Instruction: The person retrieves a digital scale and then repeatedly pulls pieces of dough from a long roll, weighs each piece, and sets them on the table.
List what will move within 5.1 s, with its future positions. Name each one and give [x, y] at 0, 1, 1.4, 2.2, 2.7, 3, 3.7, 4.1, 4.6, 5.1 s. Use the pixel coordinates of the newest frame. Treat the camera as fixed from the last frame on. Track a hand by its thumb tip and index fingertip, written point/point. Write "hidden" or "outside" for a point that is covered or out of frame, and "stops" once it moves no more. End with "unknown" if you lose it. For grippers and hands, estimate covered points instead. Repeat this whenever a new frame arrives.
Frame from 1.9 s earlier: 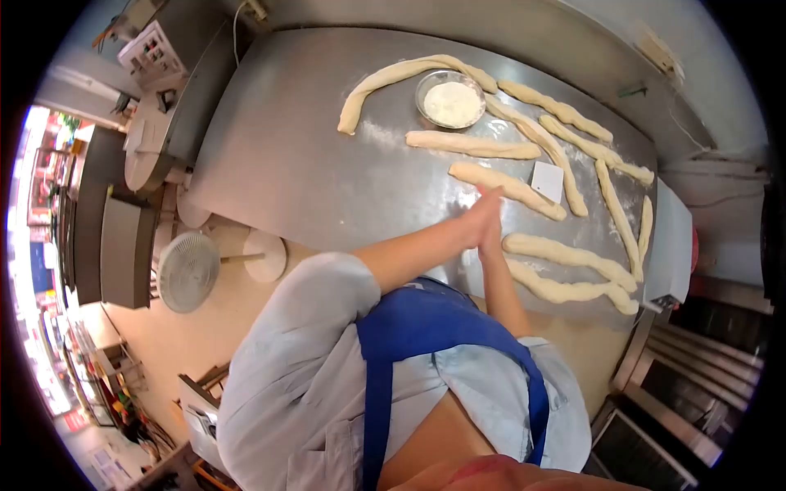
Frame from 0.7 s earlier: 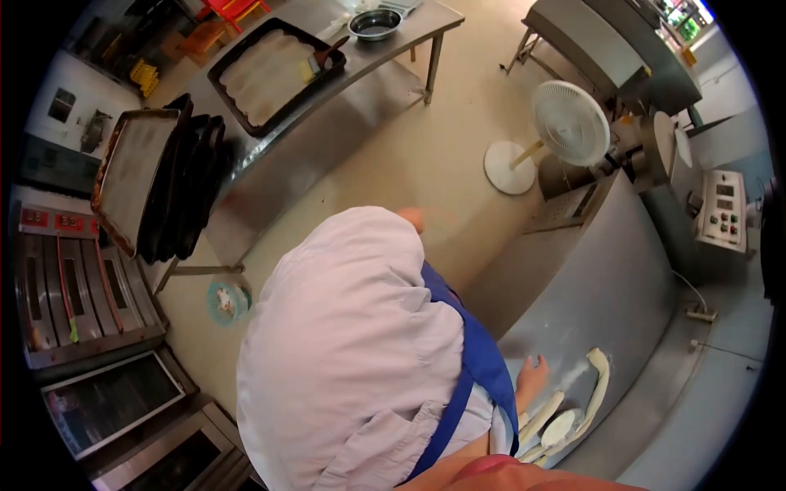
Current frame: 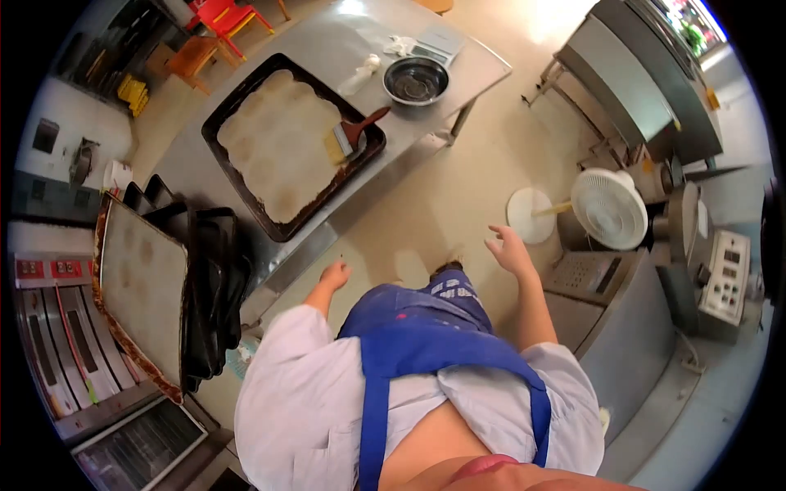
white digital scale: [431, 47] [469, 37] [540, 173] [559, 433] [565, 431] [569, 429] [604, 386] [612, 378] [580, 410] [572, 418]
white plastic dough scraper: outside outside outside outside outside outside [553, 446] [586, 406] [565, 430] [562, 444]
left hand: [350, 271]/[344, 265] [373, 254]/[365, 256] [393, 231]/[389, 228] [505, 337]/[502, 327] [555, 397]/[558, 392] [565, 399]/[559, 398] [600, 359]/[596, 359] [603, 354]/[600, 355] [576, 388]/[571, 387] [570, 397]/[568, 394]
right hand: [489, 241]/[494, 228] [481, 59]/[480, 63] [543, 207]/[539, 209] [532, 430]/[530, 425] [535, 424]/[527, 423] [532, 449]/[524, 451] [518, 490]/[514, 490] [574, 415]/[575, 413] [557, 439]/[556, 438] [555, 450]/[554, 449]

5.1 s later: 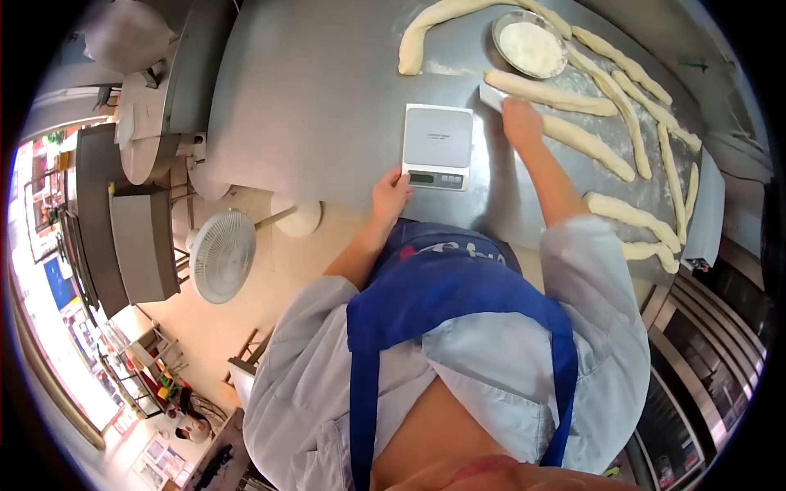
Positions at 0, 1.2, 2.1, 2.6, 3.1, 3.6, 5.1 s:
white digital scale: [437, 146] [458, 122] stops
white plastic dough scraper: [494, 98] [616, 164] stops
metal bowl of flour: [529, 45] [529, 45] [529, 45] [529, 45] [529, 45] [500, 23] outside
long curved dough roll: [472, 4] [472, 4] outside [480, 0] [430, 210] [439, 209] [400, 206]
left hand: [406, 176]/[407, 169] [426, 151]/[420, 146] [424, 34]/[408, 25] [311, 60]/[334, 23] [348, 164]/[354, 154] [386, 166]/[356, 146] [348, 163]/[348, 168]
right hand: [510, 111]/[508, 109] [467, 155]/[489, 156] [539, 13]/[551, 6] [605, 65]/[605, 58] [538, 156]/[542, 153] [518, 49]/[523, 56] [502, 214]/[506, 203]

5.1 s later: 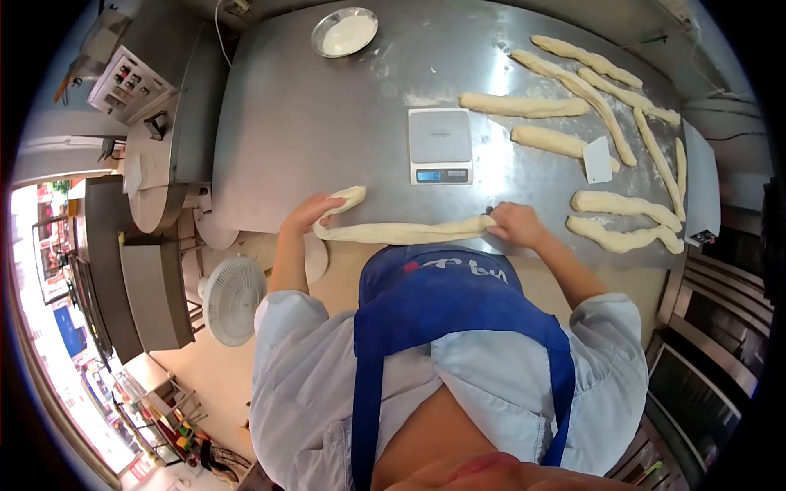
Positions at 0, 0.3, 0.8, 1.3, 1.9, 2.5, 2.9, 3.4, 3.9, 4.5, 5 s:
long curved dough roll: [395, 232] [414, 231] [414, 220] [408, 220] [399, 210] [411, 225] [415, 233] [418, 235] [418, 235] [427, 224] [424, 225]
left hand: [344, 199]/[345, 204] [367, 182]/[356, 168] [377, 184]/[360, 168] [376, 182]/[360, 166] [377, 184]/[362, 167] [377, 184]/[359, 167] [376, 192]/[359, 169] [386, 202]/[370, 182] [410, 243]/[407, 219] [426, 241]/[431, 213] [500, 234]/[496, 217]
right hand: [494, 227]/[496, 215] [470, 76]/[458, 89] [469, 45]/[470, 44] [394, 49]/[395, 49] [426, 16]/[426, 21] [562, 65]/[572, 59] [507, 169]/[513, 162] [463, 174]/[475, 173] [495, 234]/[500, 208] [509, 232]/[516, 208] [526, 234]/[529, 218]

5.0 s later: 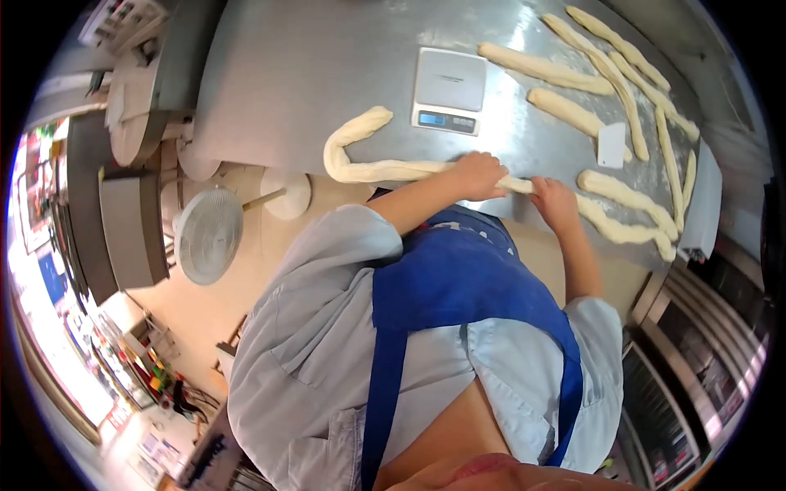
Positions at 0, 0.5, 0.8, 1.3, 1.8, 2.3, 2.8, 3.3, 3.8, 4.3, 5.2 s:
long curved dough roll: [420, 171] [387, 172] [405, 170] [393, 179] [404, 176] [403, 174] [365, 151] [368, 154] [398, 172] [374, 155] [428, 176]
small squarish dough piece: hidden hidden hidden hidden hidden hidden [422, 166] [452, 79] [452, 79] [452, 79] [449, 22]
left hand: [500, 195]/[498, 177] [351, 162]/[326, 151] [382, 172]/[365, 155] [369, 131]/[383, 138] [434, 161]/[435, 140] [444, 172]/[442, 172] [429, 166]/[426, 155] [419, 158]/[415, 140] [433, 182]/[430, 171] [453, 162]/[452, 148] [431, 167]/[423, 149]
right hand: [527, 200]/[532, 184] [362, 133]/[353, 117] [426, 145]/[420, 136] [455, 178]/[449, 162] [445, 157]/[442, 151] [445, 161]/[445, 151] [424, 170]/[424, 158] [425, 151]/[417, 131] [442, 166]/[440, 160] [453, 155]/[456, 149] [454, 18]/[457, 12]

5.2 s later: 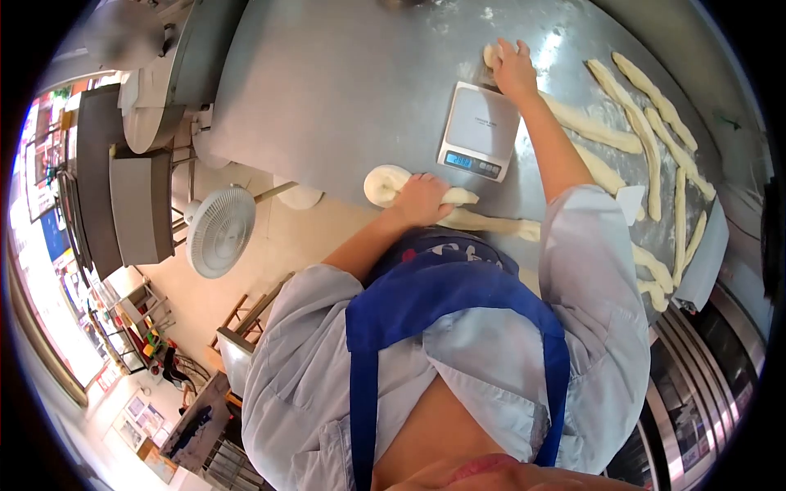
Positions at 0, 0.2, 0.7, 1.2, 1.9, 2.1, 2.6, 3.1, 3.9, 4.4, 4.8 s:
long curved dough roll: [446, 217] [435, 218] [426, 223] [436, 222] [428, 225] [433, 228] [436, 230] [451, 225] [465, 219] [443, 229] [435, 232]
small tapered dough piece: hidden hidden hidden [446, 181] [527, 56] stops
left hand: [450, 209]/[445, 189] [447, 192]/[438, 181] [460, 221]/[453, 209] [442, 204]/[440, 192] [443, 179]/[433, 174] [450, 216]/[447, 196] [447, 222]/[449, 214] [471, 211]/[462, 197] [443, 200]/[439, 182] [454, 207]/[459, 188] [451, 214]/[445, 206]
right hand: [498, 54]/[503, 47] [457, 158]/[446, 136] [468, 208]/[470, 204] [436, 191]/[444, 157] [444, 197]/[447, 179] [467, 216]/[472, 206] [478, 216]/[477, 206] [464, 210]/[465, 206] [534, 75]/[540, 67] [465, 197]/[465, 179] [469, 212]/[474, 210]

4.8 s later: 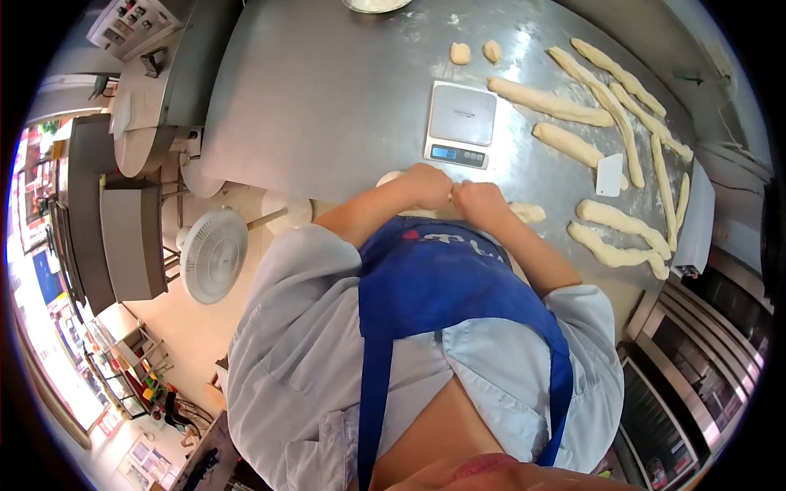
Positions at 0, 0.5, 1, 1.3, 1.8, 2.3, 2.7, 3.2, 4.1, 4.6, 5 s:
long curved dough roll: [430, 212] [440, 207] [439, 209] [443, 212] [435, 208] [435, 208] [435, 208] [460, 210] [459, 200] [446, 205] [447, 208]
small oblong dough piece: hidden [461, 114] [462, 116] [462, 116] [457, 125] [455, 119] [453, 114] [453, 114] [459, 68] stops
left hand: [443, 203]/[436, 198] [430, 194]/[425, 163] [440, 200]/[430, 189] [445, 216]/[445, 196] [441, 169]/[440, 139] [476, 150]/[472, 144] [471, 202]/[474, 175] [465, 194]/[459, 177] [447, 191]/[443, 173] [448, 195]/[449, 173] [454, 200]/[446, 192]
right hand: [460, 197]/[464, 196] [441, 143]/[438, 117] [447, 203]/[449, 185] [451, 206]/[453, 198] [472, 131]/[469, 119] [475, 148]/[483, 149] [518, 144]/[517, 141] [474, 178]/[475, 180] [463, 86]/[460, 75] [458, 184]/[454, 162] [465, 192]/[466, 187]

